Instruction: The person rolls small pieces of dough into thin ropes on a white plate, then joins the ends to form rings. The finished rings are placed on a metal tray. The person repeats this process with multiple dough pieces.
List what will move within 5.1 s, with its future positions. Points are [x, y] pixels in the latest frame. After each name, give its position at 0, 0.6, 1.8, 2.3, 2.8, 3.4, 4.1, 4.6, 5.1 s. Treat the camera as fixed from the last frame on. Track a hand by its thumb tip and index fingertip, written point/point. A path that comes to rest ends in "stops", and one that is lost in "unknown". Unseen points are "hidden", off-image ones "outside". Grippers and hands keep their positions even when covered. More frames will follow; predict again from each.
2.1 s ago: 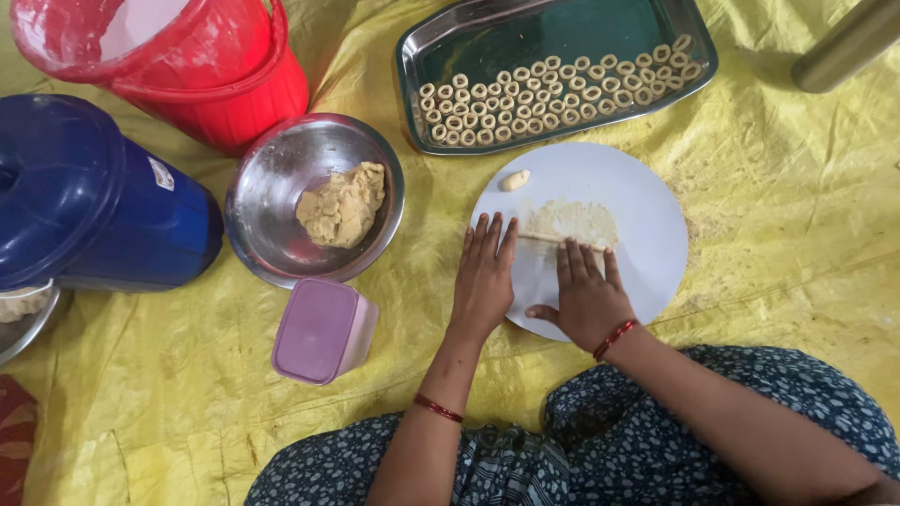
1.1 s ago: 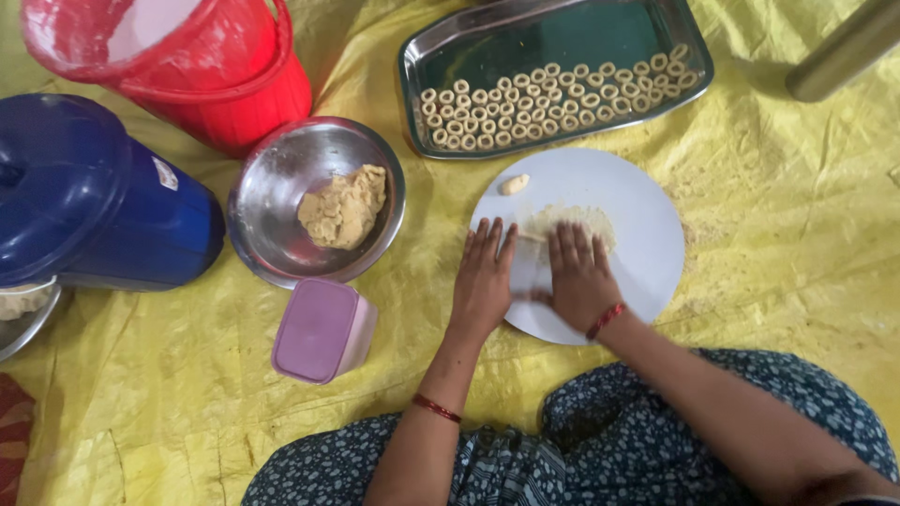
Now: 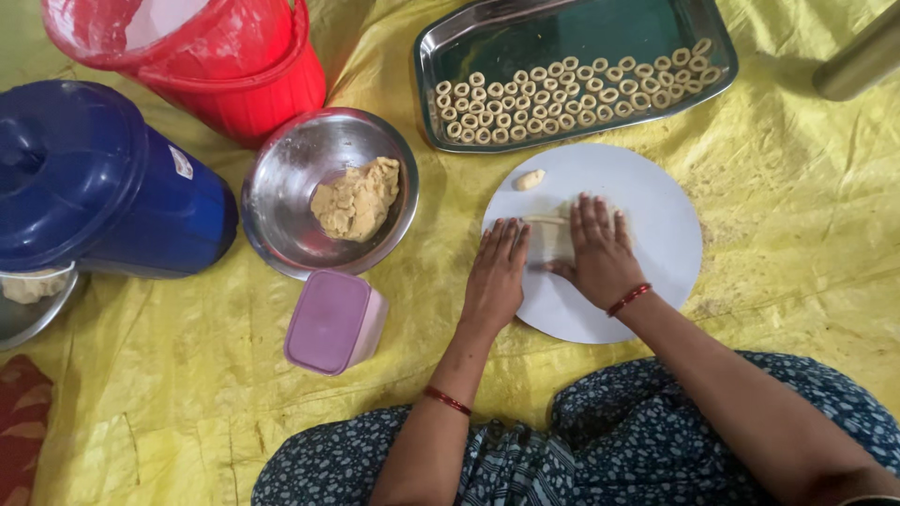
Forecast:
thin dough rope: [570, 222] [566, 224] [570, 231] [566, 229] [565, 227] [565, 228] [571, 250] [569, 241] [568, 224]
right hand: [543, 266]/[576, 201] [539, 291]/[578, 231] [536, 277]/[574, 217] [531, 274]/[567, 212] [529, 278]/[562, 213] [531, 276]/[566, 212] [530, 321]/[562, 256] [536, 302]/[575, 236] [552, 278]/[598, 216]

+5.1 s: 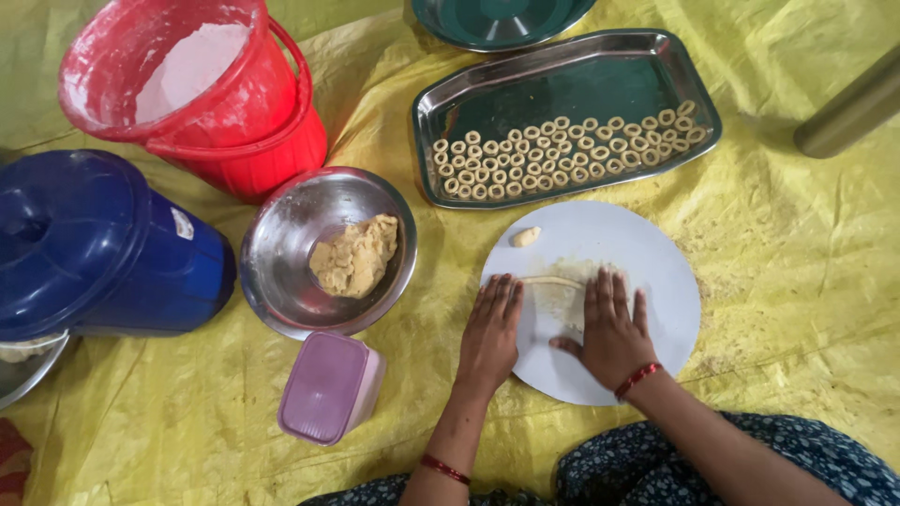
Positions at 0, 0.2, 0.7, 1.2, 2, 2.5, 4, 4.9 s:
thin dough rope: [565, 282] [570, 279] [572, 294] [570, 273] [562, 289] [559, 294] [570, 313] [575, 296]
left hand: [499, 319]/[517, 281] [500, 315]/[515, 276] [497, 318]/[516, 280] [495, 320]/[514, 280] [530, 333]/[527, 292] [583, 324]/[558, 277] [615, 369]/[574, 319] [635, 321]/[606, 270]
right hand: [551, 337]/[594, 275] [567, 348]/[609, 288] [571, 353]/[605, 298] [556, 333]/[590, 275] [540, 344]/[562, 281] [686, 230]/[686, 210] [711, 204]/[698, 194] [717, 206]/[702, 195]

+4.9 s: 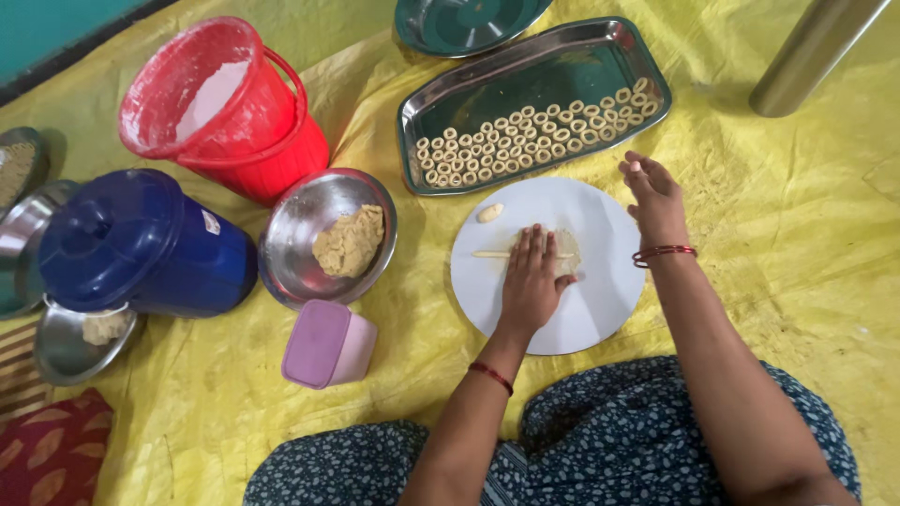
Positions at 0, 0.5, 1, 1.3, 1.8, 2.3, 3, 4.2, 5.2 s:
left hand: [578, 276]/[551, 232] [559, 274]/[552, 243] [579, 266]/[571, 255] [572, 262]/[566, 257] [560, 261]/[565, 260] [583, 275]/[565, 236] [569, 284]/[555, 249] [563, 279]/[537, 241] [543, 278]/[514, 241]
right hand: [635, 161]/[632, 154] [583, 215]/[581, 217] [588, 221]/[596, 227] [587, 221]/[595, 228] [587, 222]/[595, 229] [583, 226]/[592, 232] [583, 226]/[592, 233] [583, 230]/[592, 238] [575, 234]/[587, 245]

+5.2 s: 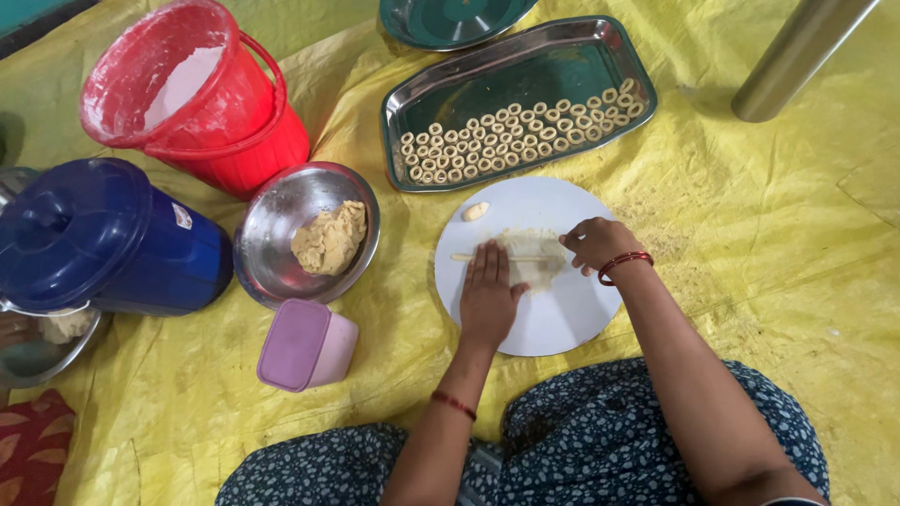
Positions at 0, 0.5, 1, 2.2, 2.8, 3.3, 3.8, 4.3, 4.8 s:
left hand: [528, 283]/[500, 246] [518, 309]/[486, 270] [512, 306]/[485, 266] [509, 311]/[479, 271] [500, 286]/[472, 251] [495, 271]/[471, 241] [498, 262]/[473, 232] [503, 285]/[477, 247] [495, 305]/[462, 267]

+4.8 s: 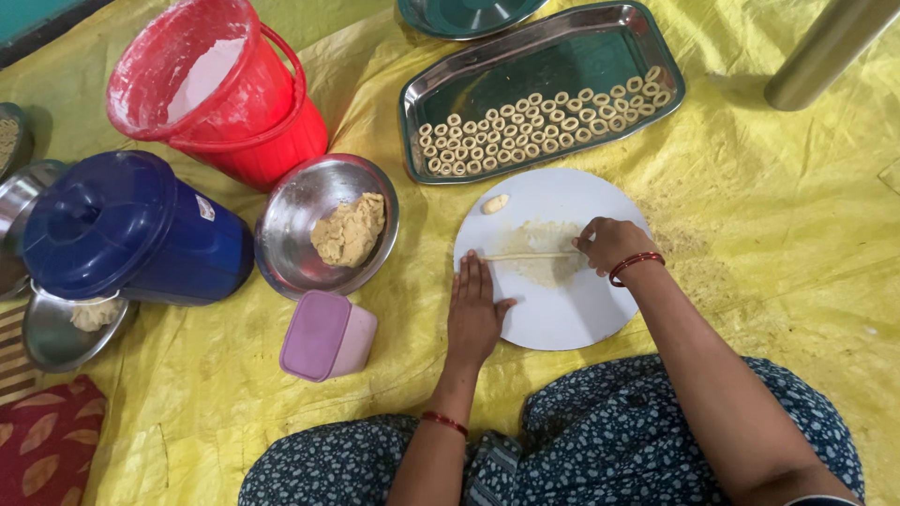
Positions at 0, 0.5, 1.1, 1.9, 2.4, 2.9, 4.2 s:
thin dough rope: [520, 256] [521, 258] [519, 254] [520, 242] [522, 235] [522, 237] [518, 243]
left hand: [514, 299]/[480, 261] [516, 292]/[481, 260] [511, 311]/[474, 269] [507, 267]/[474, 226] [517, 274]/[485, 231] [536, 276]/[507, 229] [540, 285]/[509, 237]

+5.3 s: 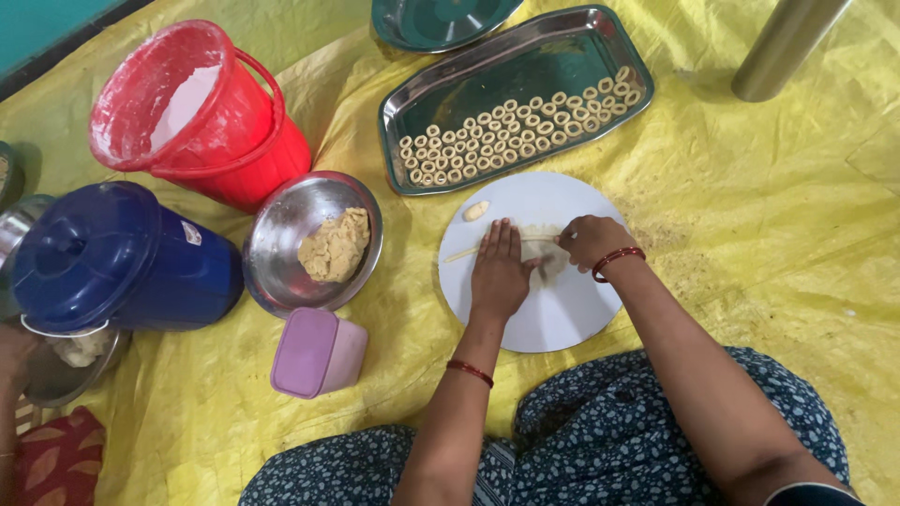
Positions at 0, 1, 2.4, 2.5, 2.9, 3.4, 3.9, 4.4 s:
thin dough rope: [501, 243] [504, 270] [511, 277] [511, 270] [508, 282] [503, 282] [495, 269] [504, 282]
left hand: [539, 258]/[512, 226] [551, 318]/[526, 273] [549, 325]/[510, 279] [540, 307]/[503, 265] [529, 339]/[497, 290] [512, 323]/[479, 278] [502, 290]/[474, 251] [453, 310]/[439, 282]

